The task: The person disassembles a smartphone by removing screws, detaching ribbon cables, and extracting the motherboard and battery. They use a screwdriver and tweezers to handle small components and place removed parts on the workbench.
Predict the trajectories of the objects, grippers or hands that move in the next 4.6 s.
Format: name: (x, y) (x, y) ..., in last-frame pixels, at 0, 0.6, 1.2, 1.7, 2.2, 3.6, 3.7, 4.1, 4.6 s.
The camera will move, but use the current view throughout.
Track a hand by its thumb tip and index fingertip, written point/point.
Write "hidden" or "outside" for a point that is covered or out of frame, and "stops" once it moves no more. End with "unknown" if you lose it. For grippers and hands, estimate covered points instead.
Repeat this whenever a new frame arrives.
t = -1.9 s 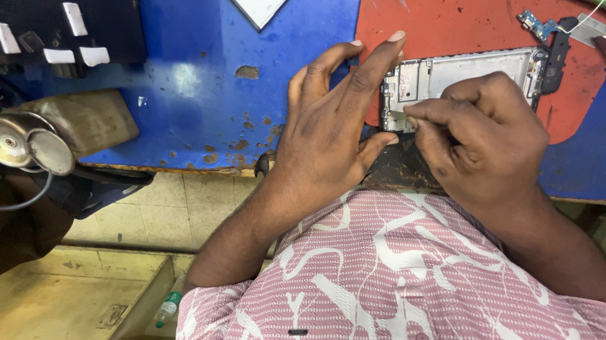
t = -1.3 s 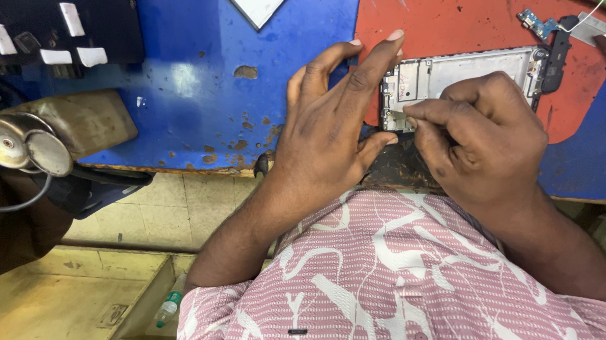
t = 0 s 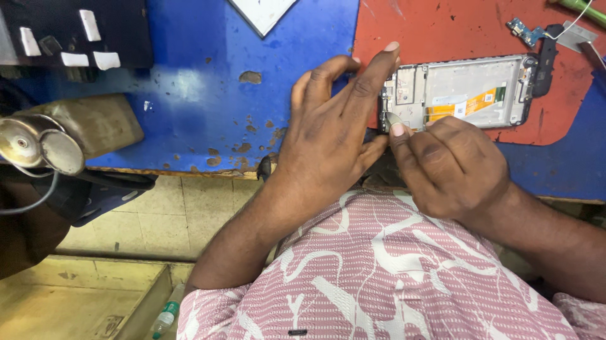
metal tweezers: (599, 57) (599, 57) outside (602, 92) (589, 90) (490, 150) (493, 148) (459, 174) (431, 170)
scalpel blade: (393, 120) (520, 83) outside hidden hidden hidden hidden hidden hidden
left hand: (387, 139)/(391, 45) (380, 144)/(383, 48) (365, 137)/(371, 41) (332, 103)/(333, 71) (359, 119)/(350, 34) (402, 145)/(411, 44) (403, 147)/(409, 45) (401, 145)/(408, 42) (398, 143)/(406, 42)
right hand: (409, 136)/(397, 122) (571, 101)/(573, 98) (564, 100)/(592, 82) unknown

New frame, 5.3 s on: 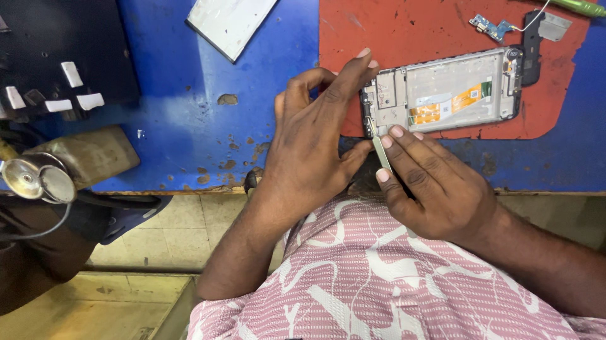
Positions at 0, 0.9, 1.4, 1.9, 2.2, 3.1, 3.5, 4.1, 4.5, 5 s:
metal tweezers: (390, 173) (378, 174) (376, 173) (367, 175) (356, 176) (350, 175) (351, 172) (350, 174) (355, 174) (362, 173)
left hand: (372, 150)/(363, 54) (359, 147)/(349, 55) (356, 146)/(350, 54) (345, 150)/(339, 67) (337, 151)/(332, 70) (324, 150)/(320, 70) (326, 149)/(323, 68) (327, 149)/(330, 67) (329, 126)/(333, 101) (332, 118)/(332, 106)
right hand: (382, 171)/(396, 172) (368, 170)/(390, 176) (364, 166)/(389, 175) (360, 178)/(379, 180) (352, 180)/(371, 182) (344, 182)/(362, 181) (343, 178)/(363, 179) (342, 183)/(359, 179) (348, 180)/(366, 179) (354, 179)/(371, 178)

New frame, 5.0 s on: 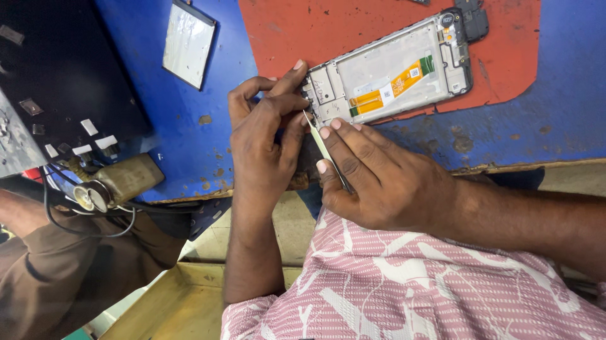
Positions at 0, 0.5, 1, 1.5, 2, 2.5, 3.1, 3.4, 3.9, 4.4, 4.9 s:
silver smartphone frame with orange ribbon cable: (386, 70) (386, 70) (386, 70) (386, 70) (386, 70) (386, 70) (386, 70) (387, 74) (272, 92) (384, 205) (357, 96)
metal tweezers: (333, 163) (330, 158) (329, 157) (356, 160) (377, 161) outside outside outside outside outside outside
left hand: (309, 115)/(301, 104) (307, 113)/(296, 88) (304, 105)/(299, 86) (332, 117)/(317, 69) (313, 83)/(311, 49) (261, 41)/outside (365, 142)/(318, 46) (363, 142)/(318, 59) (228, 112)/(230, 43) (359, 157)/(430, 138) (349, 95)/(347, 65)
right hand: (325, 170)/(343, 167) (321, 165)/(345, 164) (323, 165)/(344, 164) (356, 168)/(349, 153) (377, 168)/(375, 161) (582, 46)/outside outside outside outside outside (591, 50)/outside

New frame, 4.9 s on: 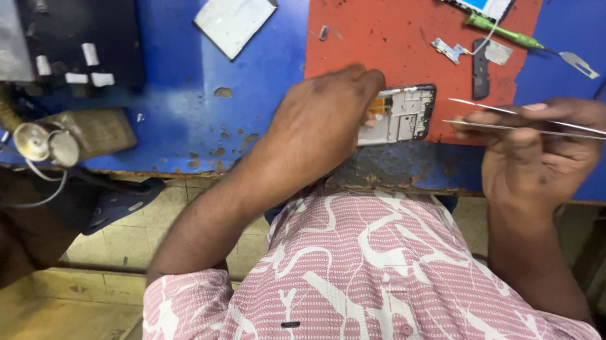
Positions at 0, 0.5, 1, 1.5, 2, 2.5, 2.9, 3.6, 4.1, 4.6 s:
metal tweezers: (540, 123) (465, 150) (465, 145) (465, 147) (473, 148) (462, 148) (466, 143) (438, 153) stops
left hand: (359, 115)/(367, 92) (375, 156)/(375, 95) (381, 160)/(367, 108) (382, 162)/(369, 108) stops
right hand: (518, 132)/(530, 117) (424, 121)/(454, 123) (422, 118)/(450, 119) (425, 122)/(446, 121) (432, 120)/(440, 116) (428, 118)/(448, 122) (428, 120)/(444, 118) (419, 135)/(424, 121) (416, 133)/(417, 125) (418, 128)/(421, 120)

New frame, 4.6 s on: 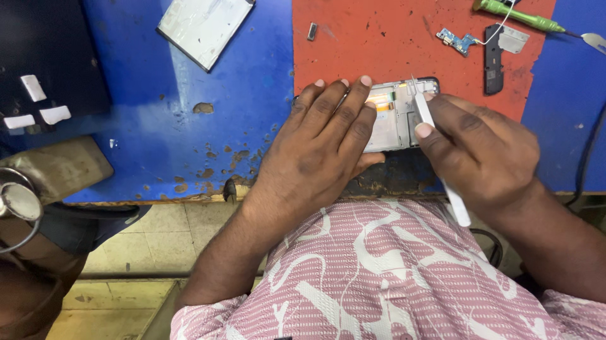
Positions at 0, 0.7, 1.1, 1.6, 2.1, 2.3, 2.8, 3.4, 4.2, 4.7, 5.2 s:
silver smartphone frame with orange ribbon cable: (366, 117) (366, 118) (366, 117) (365, 117) (365, 116) (365, 117) (365, 117) (365, 117) (368, 117) (396, 109) (375, 102)
metal tweezers: (439, 154) (452, 153) (451, 153) (449, 153) (484, 144) (482, 143) (477, 143) (513, 116) (559, 91) (575, 131) (564, 110)
left hand: (382, 163)/(368, 106) (380, 163)/(367, 108) (381, 164)/(366, 106) (381, 163)/(366, 107) (380, 163)/(365, 107) (377, 164)/(365, 109) (376, 162)/(364, 109) (375, 163)/(364, 110) (370, 156)/(369, 121) (346, 143)/(354, 128) (318, 91)/(388, 70)
right hand: (420, 128)/(423, 121) (418, 122)/(437, 124) (416, 120)/(436, 126) (417, 120)/(441, 127) (427, 117)/(445, 107) (433, 120)/(451, 112) (427, 115)/(439, 113) (440, 96)/(474, 88) (515, 87)/(545, 79) (571, 132)/(565, 127) (532, 120)/(534, 105)

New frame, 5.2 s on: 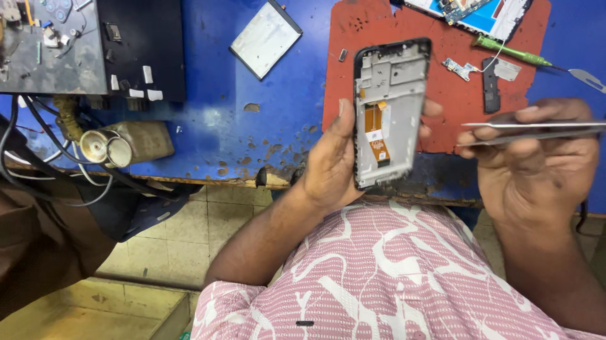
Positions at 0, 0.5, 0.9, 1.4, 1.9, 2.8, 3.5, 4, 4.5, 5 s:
silver smartphone frame with orange ribbon cable: (390, 113) (399, 123) (405, 129) (397, 129) (400, 126) (395, 120) (394, 120) (394, 125) (393, 120) (390, 114)
metal tweezers: (549, 129) (526, 162) (522, 169) (510, 176) (491, 206) (474, 219) (466, 218) outside (551, 128) (551, 128)
scalpel blade: (588, 80) (588, 80) (588, 80) (588, 80) (588, 80) (588, 80) (588, 80) (588, 80) (588, 80) (578, 93)
left hand: (345, 100)/(403, 91) (385, 115)/(356, 53) (386, 119)/(359, 63) (378, 131)/(357, 66) (378, 148)/(359, 72) (371, 147)/(344, 75) (370, 148)/(347, 80) (365, 147)/(340, 74) (368, 145)/(333, 78) (358, 135)/(329, 70)
right hand: (522, 137)/(525, 126) (450, 156)/(488, 137) (447, 149)/(485, 135) (432, 157)/(461, 146) (415, 185)/(448, 170) (402, 188)/(438, 175) (395, 187)/(428, 170) (555, 116)/(574, 101) outside (566, 81)/(566, 75)

